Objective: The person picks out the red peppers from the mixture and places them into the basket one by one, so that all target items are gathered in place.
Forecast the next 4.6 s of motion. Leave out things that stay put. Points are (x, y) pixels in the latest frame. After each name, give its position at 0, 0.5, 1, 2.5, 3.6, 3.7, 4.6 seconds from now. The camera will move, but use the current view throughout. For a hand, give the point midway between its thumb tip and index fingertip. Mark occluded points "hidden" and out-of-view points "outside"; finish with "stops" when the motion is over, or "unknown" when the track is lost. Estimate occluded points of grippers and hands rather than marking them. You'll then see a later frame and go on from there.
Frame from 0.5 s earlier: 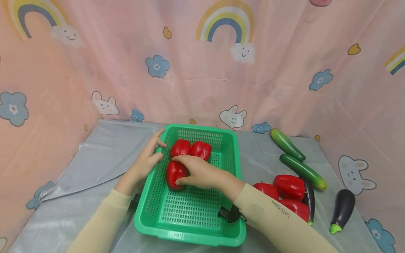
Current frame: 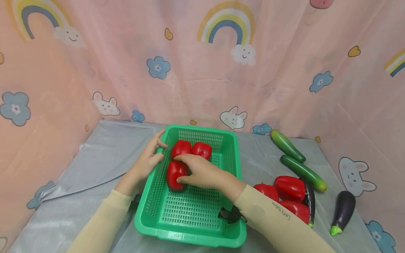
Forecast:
right hand: (181, 170) (182, 172) (182, 172) (200, 139) (234, 137) (238, 138) (257, 154)

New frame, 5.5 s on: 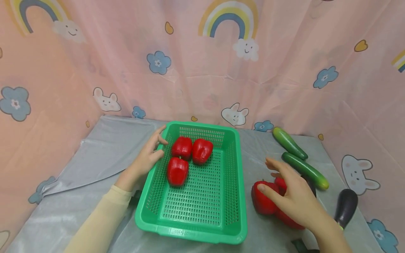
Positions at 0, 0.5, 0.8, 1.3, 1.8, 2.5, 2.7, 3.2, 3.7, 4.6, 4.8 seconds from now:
red bell pepper: (265, 197) (265, 197) (265, 197) (266, 198) (266, 198) (267, 195) (268, 195) (271, 190) (270, 186) (260, 177) (258, 175)
right hand: (266, 172) (268, 184) (268, 189) (265, 195) (264, 197) (264, 193) (265, 192) (266, 185) (265, 180) (257, 174) (255, 172)

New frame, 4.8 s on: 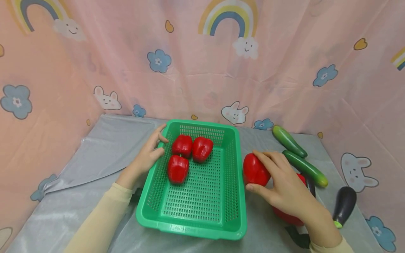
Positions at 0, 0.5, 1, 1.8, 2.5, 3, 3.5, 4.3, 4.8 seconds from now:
red bell pepper: (257, 171) (251, 166) (243, 160) (223, 148) (212, 146) (207, 147) (205, 151) (199, 166) (199, 167)
right hand: (255, 169) (249, 166) (242, 159) (221, 147) (209, 144) (208, 144) (205, 149) (198, 163) (199, 166)

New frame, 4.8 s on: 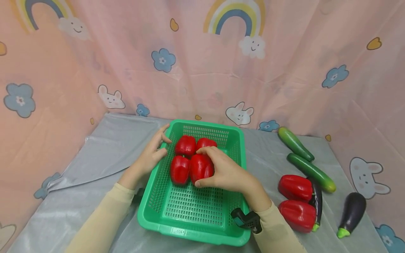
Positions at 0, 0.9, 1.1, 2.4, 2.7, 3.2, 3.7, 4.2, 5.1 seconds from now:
right hand: (202, 168) (202, 172) (202, 173) (204, 172) (205, 171) (204, 170) (205, 165) (214, 154) (242, 149)

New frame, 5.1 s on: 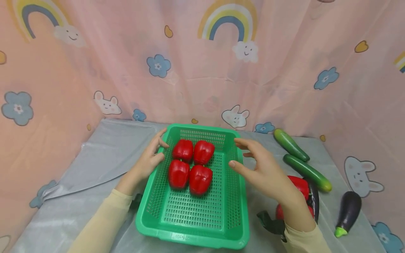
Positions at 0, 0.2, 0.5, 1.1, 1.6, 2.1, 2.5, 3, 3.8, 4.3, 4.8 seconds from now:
red bell pepper: (297, 187) (297, 187) (297, 187) (297, 187) (297, 187) (297, 187) (297, 187) (297, 187) (295, 191) (292, 186) (288, 182)
right hand: (238, 152) (246, 151) (254, 151) (270, 154) (281, 159) (292, 165) (300, 172) (304, 179) (297, 178) (290, 177) (284, 178)

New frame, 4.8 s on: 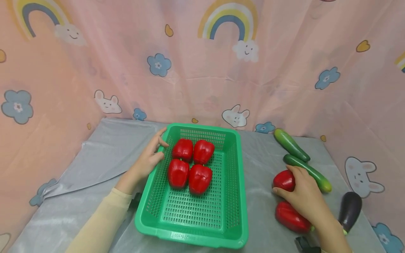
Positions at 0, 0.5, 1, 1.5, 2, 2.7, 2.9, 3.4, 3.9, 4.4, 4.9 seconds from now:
red bell pepper: (287, 182) (288, 181) (288, 179) (287, 176) (286, 174) (285, 169) (283, 167) (279, 165) (274, 164) (265, 163) (257, 159)
right hand: (284, 178) (286, 178) (287, 175) (286, 172) (286, 172) (288, 166) (287, 165) (282, 164) (276, 163) (268, 161) (261, 158)

